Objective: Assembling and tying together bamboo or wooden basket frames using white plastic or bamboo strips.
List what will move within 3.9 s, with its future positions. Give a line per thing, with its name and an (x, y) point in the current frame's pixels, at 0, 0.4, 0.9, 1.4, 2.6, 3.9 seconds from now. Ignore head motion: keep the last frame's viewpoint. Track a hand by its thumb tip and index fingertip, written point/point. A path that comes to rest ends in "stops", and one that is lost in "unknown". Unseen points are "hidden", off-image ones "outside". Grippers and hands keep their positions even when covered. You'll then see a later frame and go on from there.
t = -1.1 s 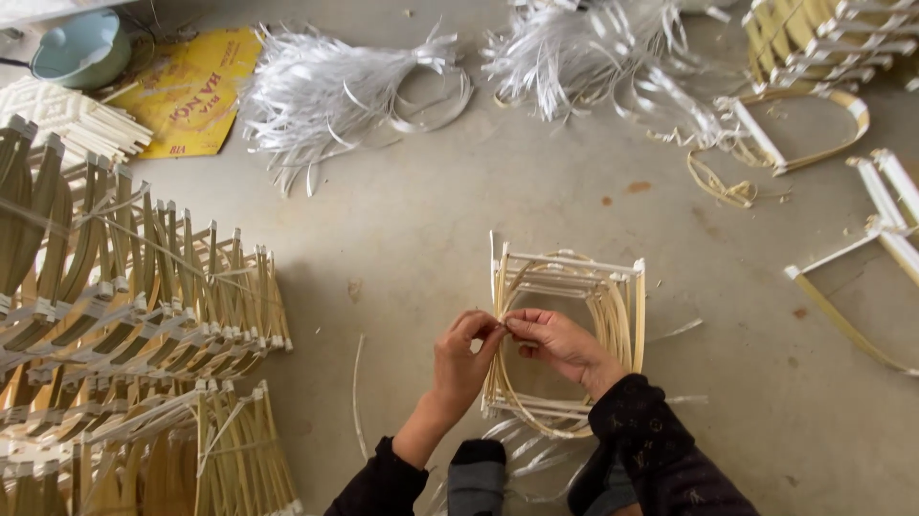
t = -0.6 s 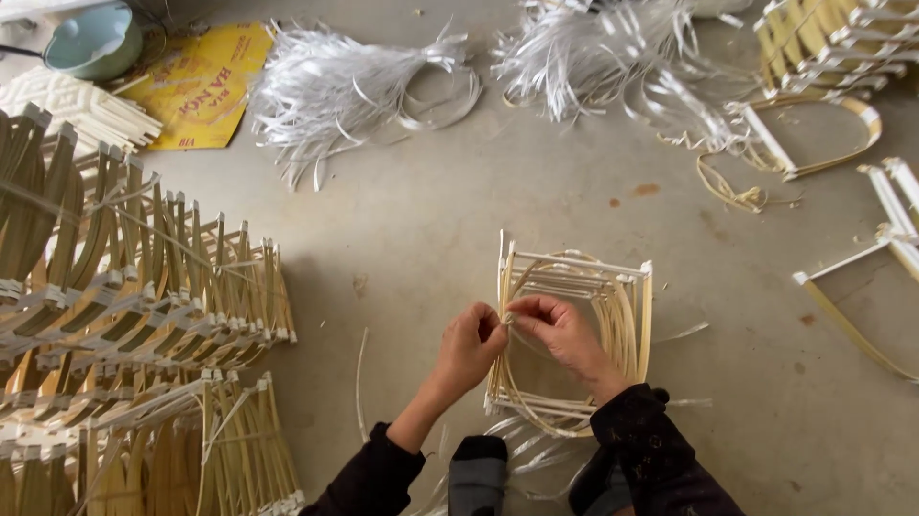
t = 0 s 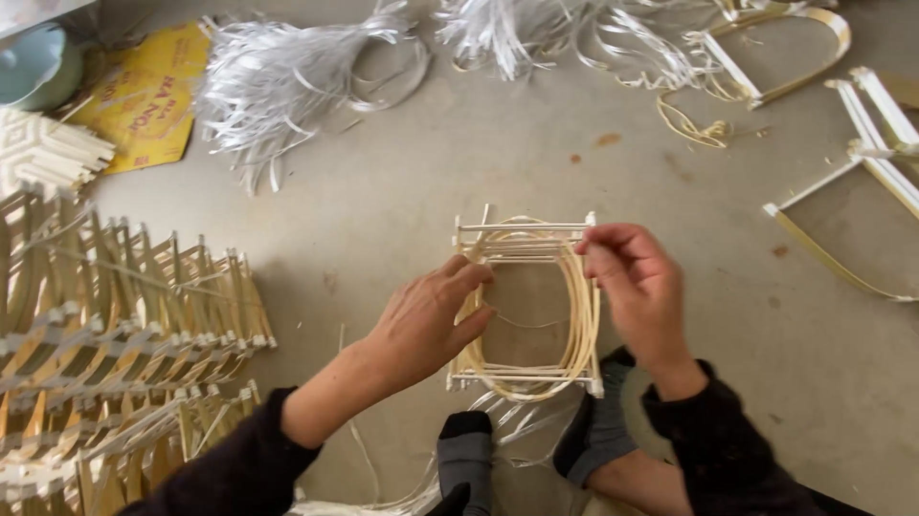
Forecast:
white plastic tying strip: (603, 295) (592, 296) (577, 326) (604, 337) (617, 311) (605, 312)
left hand: (490, 306)/(484, 276) (524, 324)/(524, 312) (501, 321)/(509, 302) (500, 323)/(506, 306) (618, 336)/(631, 307) (608, 329)/(615, 327)
right hand: (593, 249)/(587, 237) (617, 301)/(617, 288) (671, 342)/(676, 343) (741, 366)/(747, 365) (633, 324)/(634, 321) (615, 303)/(603, 313)

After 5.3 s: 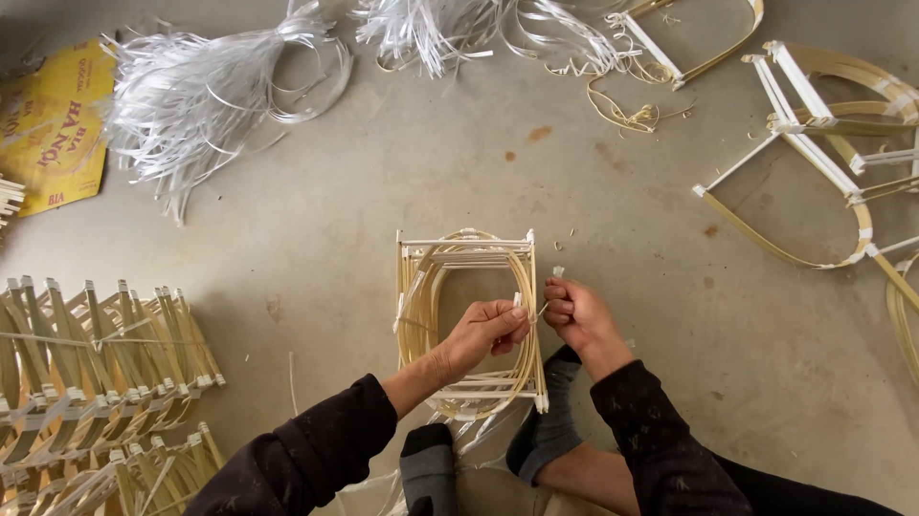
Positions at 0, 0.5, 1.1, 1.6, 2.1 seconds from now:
white plastic tying strip: (536, 315) (553, 307) stops
left hand: (520, 307)/(510, 336) (539, 308)/(536, 326) (561, 320)/(558, 292) (535, 313)/(528, 319) (541, 321)/(534, 324)
right hand: (557, 278)/(554, 284) (579, 300)/(572, 299) (550, 316)/(543, 313) (557, 321)/(550, 317) (555, 312)/(548, 309)

